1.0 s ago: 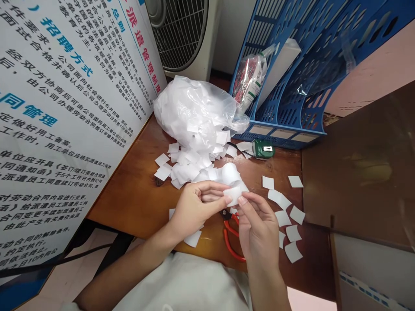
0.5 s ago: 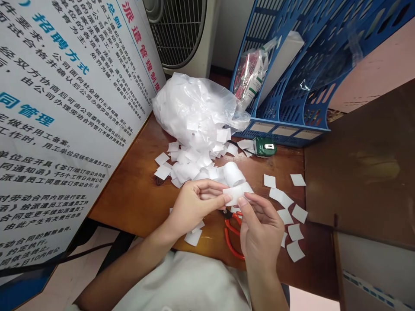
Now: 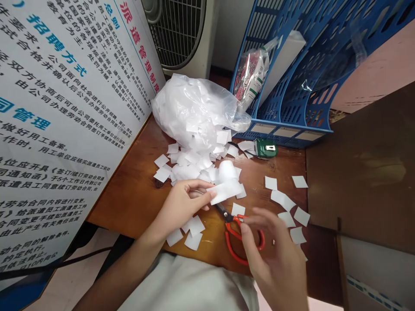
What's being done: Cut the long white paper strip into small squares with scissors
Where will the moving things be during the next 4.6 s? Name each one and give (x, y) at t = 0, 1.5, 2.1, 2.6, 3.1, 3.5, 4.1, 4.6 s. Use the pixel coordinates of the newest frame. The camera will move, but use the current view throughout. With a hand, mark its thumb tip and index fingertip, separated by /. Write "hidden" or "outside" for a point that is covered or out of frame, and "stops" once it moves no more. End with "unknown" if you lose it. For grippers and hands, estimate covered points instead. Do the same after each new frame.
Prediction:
red-handled scissors: (235, 228) (221, 230) (218, 227) (219, 228) (219, 229) (219, 230) (221, 234) (235, 234)
long white paper strip: (227, 181) (214, 182) (215, 184) (215, 184) (214, 185) (215, 185) (215, 186) (220, 182)
left hand: (219, 193)/(218, 189) (201, 193)/(203, 191) (203, 195)/(205, 193) (203, 195)/(205, 193) (203, 196)/(204, 193) (203, 196)/(205, 192) (203, 198)/(204, 194) (189, 186)/(189, 184)
right hand: (243, 229)/(251, 210) (219, 245)/(220, 253) (217, 239)/(218, 244) (218, 240)/(219, 244) (216, 241)/(218, 246) (215, 243)/(218, 253) (210, 247)/(222, 259) (227, 248)/(238, 252)

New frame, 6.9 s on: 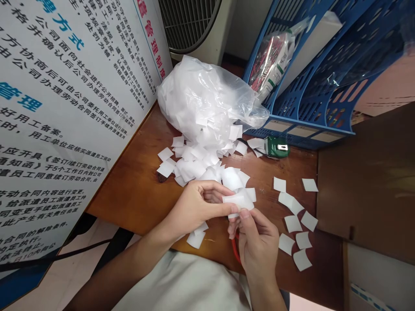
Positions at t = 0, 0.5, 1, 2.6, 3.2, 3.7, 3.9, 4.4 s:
red-handled scissors: (235, 244) (235, 244) (239, 230) (235, 247) stops
long white paper strip: (236, 190) (237, 192) (225, 184) (222, 192) stops
small white paper square: (233, 205) (235, 206) (210, 197) (207, 205) stops
left hand: (241, 210)/(234, 198) (240, 206)/(239, 198) (215, 194)/(213, 193) (210, 204)/(210, 200) stops
right hand: (241, 213)/(233, 220) (241, 211)/(236, 220) (249, 243)/(245, 230) (225, 257)/(223, 259) (224, 257)/(224, 257) (224, 255)/(224, 259) (224, 255)/(224, 257) (219, 256)/(223, 260)

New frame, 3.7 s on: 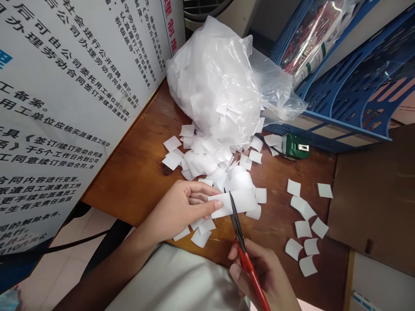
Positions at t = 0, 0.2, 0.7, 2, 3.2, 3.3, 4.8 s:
red-handled scissors: (244, 254) (244, 254) (243, 254) (246, 254) (293, 291) stops
long white paper strip: (240, 192) (240, 192) (240, 193) (247, 195) (265, 204) (261, 201) (375, 204)
small white paper square: (220, 206) (220, 206) (220, 205) (218, 205) (273, 239) (278, 237) (198, 202)
left hand: (223, 203)/(221, 198) (223, 203)/(221, 198) (224, 203)/(223, 198) (221, 202)/(218, 198) (279, 236)/(267, 234) (286, 235)/(271, 232) (204, 195)/(195, 201)
right hand: (234, 261)/(230, 260) (234, 261)/(230, 259) (229, 261)/(230, 263) (228, 256)/(237, 275) (272, 228)/(274, 214) (271, 230)/(279, 218) unknown

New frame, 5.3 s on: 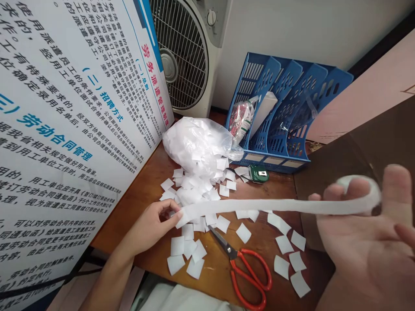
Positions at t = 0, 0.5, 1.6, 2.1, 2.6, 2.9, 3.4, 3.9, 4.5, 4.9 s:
long white paper strip: (285, 206) (306, 197) (312, 199) (306, 212) (268, 186) (237, 190) (214, 212) (242, 209) (240, 203) (242, 205)
small white paper square: (182, 217) (180, 215) (172, 204) (175, 213) (170, 215) (190, 223) (205, 220) (222, 216) (226, 213) (228, 213)
left hand: (185, 212)/(180, 219) (182, 209)/(177, 216) (173, 202)/(168, 205) (175, 208)/(171, 213) (173, 208)/(170, 203) (194, 218)/(195, 213) (211, 213)/(213, 207) (223, 212)/(229, 209) (231, 213)/(229, 212) (233, 214)/(233, 209)

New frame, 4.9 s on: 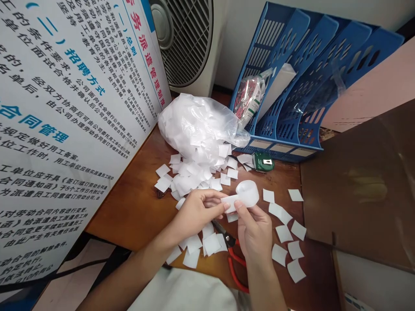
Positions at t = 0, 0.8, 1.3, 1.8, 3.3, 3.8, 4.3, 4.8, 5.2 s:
red-handled scissors: (233, 251) (233, 251) (233, 251) (238, 249) (228, 251) (225, 245) (222, 246) (222, 250) (252, 255)
long white paper strip: (244, 195) (227, 203) (234, 198) (224, 194) (208, 193) (208, 197) (207, 198) (208, 199) (220, 201)
small white paper square: (229, 204) (229, 205) (234, 206) (215, 194) (199, 201) (201, 206) (200, 207) (200, 208) (196, 191)
left hand: (234, 206)/(234, 200) (231, 205)/(232, 205) (233, 207)/(234, 205) (218, 194)/(217, 194) (200, 199)/(199, 197) (202, 204)/(204, 203) (202, 204)/(204, 203) (201, 206)/(203, 205) (192, 190)/(193, 188)
right hand: (236, 203)/(233, 201) (240, 216)/(236, 212) (244, 209)/(236, 217) (253, 266)/(245, 252) (220, 258)/(219, 268) (216, 252)/(216, 259) (210, 252)/(219, 270) (210, 257)/(222, 276) (233, 257)/(247, 273)

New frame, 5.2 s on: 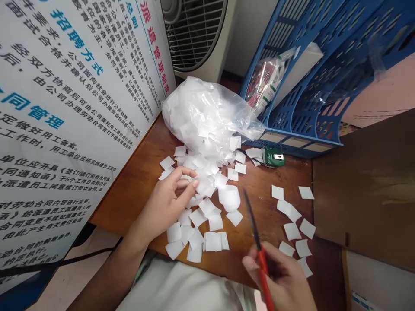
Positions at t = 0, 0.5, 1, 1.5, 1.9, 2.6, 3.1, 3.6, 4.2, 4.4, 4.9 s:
red-handled scissors: (261, 253) (277, 242) (267, 217) (281, 230) stops
long white paper strip: (229, 197) (237, 197) (242, 198) (248, 206) (264, 187) (276, 183) (256, 169) (246, 174) (265, 176) stops
small white paper square: hidden hidden hidden hidden hidden (269, 237) (249, 182) (252, 196) (249, 187) stops
left hand: (200, 184)/(200, 182) (235, 205)/(236, 209) (234, 210)/(239, 212) (235, 219)/(243, 222) (238, 205)/(244, 209) (265, 235)/(264, 234) (248, 182)/(246, 179) (249, 196)/(244, 195) (249, 190)/(243, 187) (251, 188)/(249, 173) (253, 189)/(251, 186)
right hand: (241, 254)/(254, 270) (257, 235)/(261, 244) (263, 224)/(265, 218) (259, 212)/(255, 196) (308, 177)/(297, 179) (297, 177)/(306, 170) (256, 187)/(259, 182) (261, 180)/(241, 197) (258, 181)/(253, 175) (252, 184)/(249, 181) (251, 187)/(249, 184)

